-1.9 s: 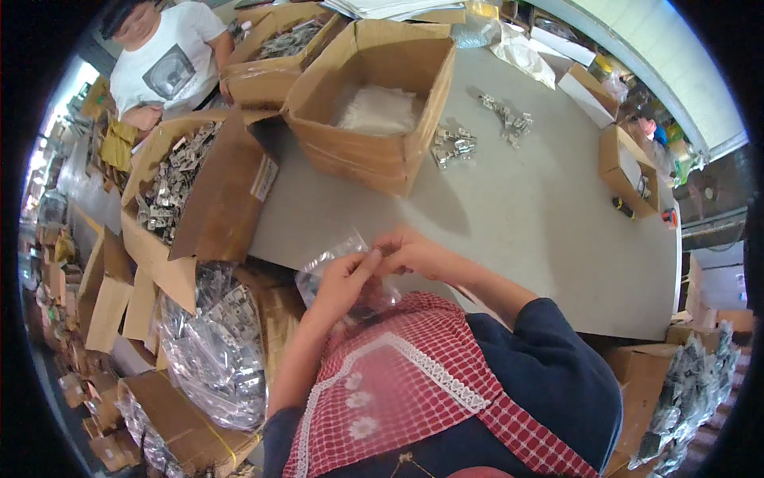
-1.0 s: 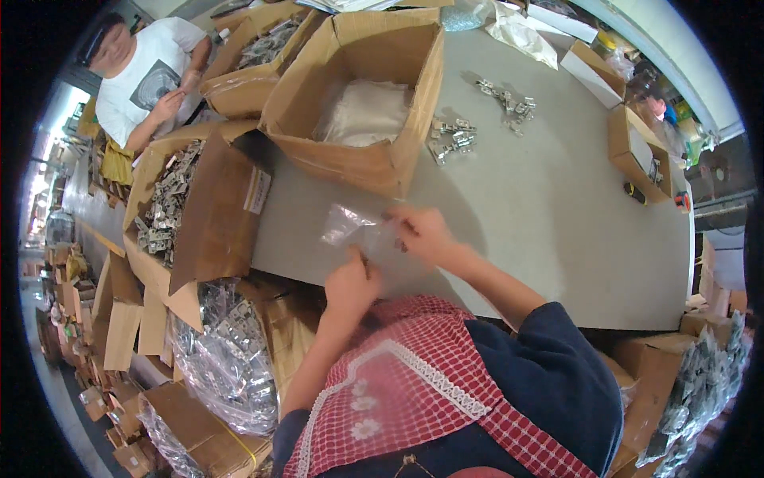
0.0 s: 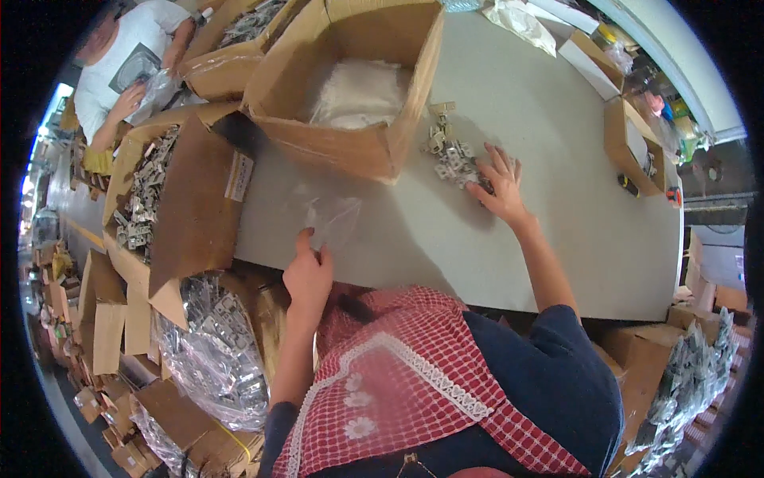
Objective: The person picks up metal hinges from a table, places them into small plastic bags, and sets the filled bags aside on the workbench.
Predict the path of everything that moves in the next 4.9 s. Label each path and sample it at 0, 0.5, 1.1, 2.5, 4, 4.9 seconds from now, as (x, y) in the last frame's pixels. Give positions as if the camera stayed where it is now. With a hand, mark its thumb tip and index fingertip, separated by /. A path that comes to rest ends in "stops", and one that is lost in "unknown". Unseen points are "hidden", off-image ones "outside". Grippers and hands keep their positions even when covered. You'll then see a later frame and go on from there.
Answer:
small clear plastic bag: (328, 217) (329, 218) (330, 225) (317, 217) (313, 224) (310, 224)
metal hinge: hidden (481, 208) (427, 236) (322, 212) (291, 211) (296, 210)
metal hinge: hidden (422, 184) (422, 184) (422, 184) (398, 192) (327, 212)
left hand: (323, 250)/(308, 232) (337, 253)/(322, 238) (331, 256)/(317, 247) (330, 257)/(316, 247) (325, 261)/(312, 251) (332, 260)/(318, 253)
right hand: (472, 185)/(478, 160) (477, 227)/(496, 215) (447, 251)/(464, 234) (346, 227)/(344, 221) (408, 223)/(397, 207) (339, 253)/(347, 244)

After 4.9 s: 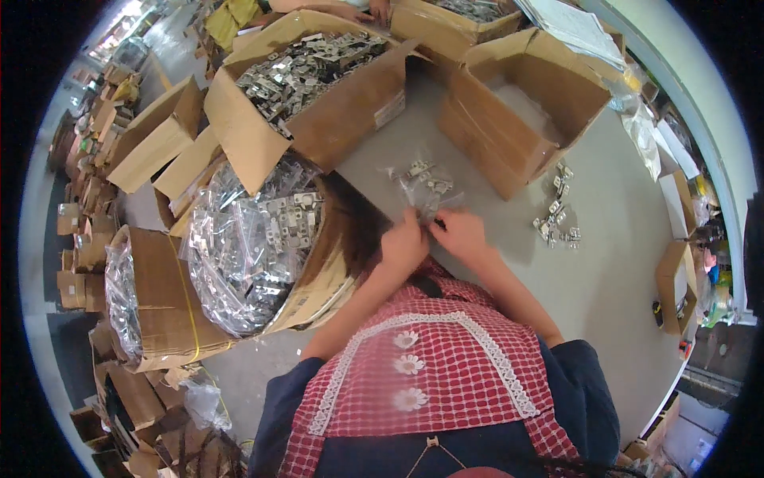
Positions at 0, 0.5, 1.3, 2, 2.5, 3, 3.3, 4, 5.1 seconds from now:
small clear plastic bag: (424, 188) (420, 187) (414, 184) (415, 185) (422, 191) (421, 189) (417, 189) (413, 200) (381, 229)
metal hinge: (563, 237) (563, 237) (485, 241) (439, 257) (432, 215) hidden hidden hidden hidden
left hand: (421, 228)/(413, 215) (413, 229)/(405, 221) (412, 225)/(404, 218) (405, 226)/(395, 221) (424, 236)/(416, 229) (422, 227)/(424, 232) (415, 231)/(417, 235) (403, 224)/(404, 231) (359, 244)/(360, 255)
right hand: (433, 226)/(443, 223) (479, 233)/(469, 217) (505, 252)/(509, 240) (461, 250)/(463, 253) (440, 223)/(435, 220) (434, 230)/(429, 237) (426, 227)/(420, 234) (463, 210)/(464, 217) (449, 215)/(454, 216)

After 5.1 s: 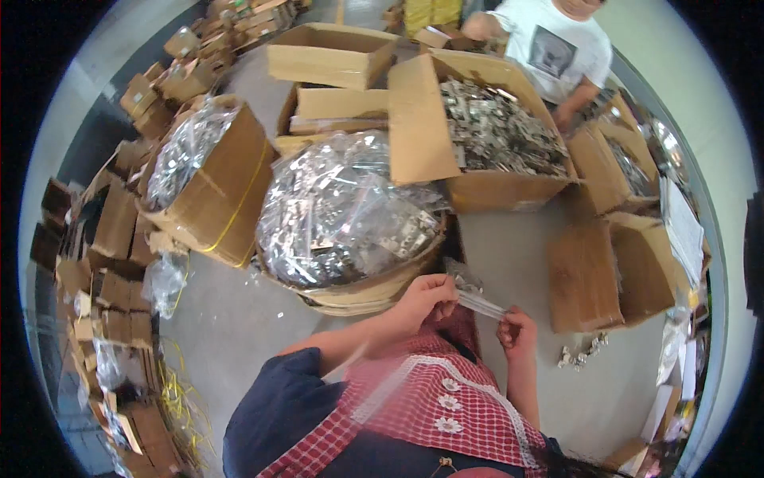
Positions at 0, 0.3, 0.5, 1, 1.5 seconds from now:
small clear plastic bag: (468, 290) (318, 216) (180, 136) hidden hidden
left hand: (453, 290)/(448, 299) (268, 172)/(267, 187) (158, 123)/(163, 121) (401, 215)/(411, 212) (626, 272)/(636, 270)
right hand: (514, 316)/(517, 319) (541, 325)/(541, 327) (536, 327)/(534, 329) (557, 356)/(558, 355) (557, 354)/(571, 351)

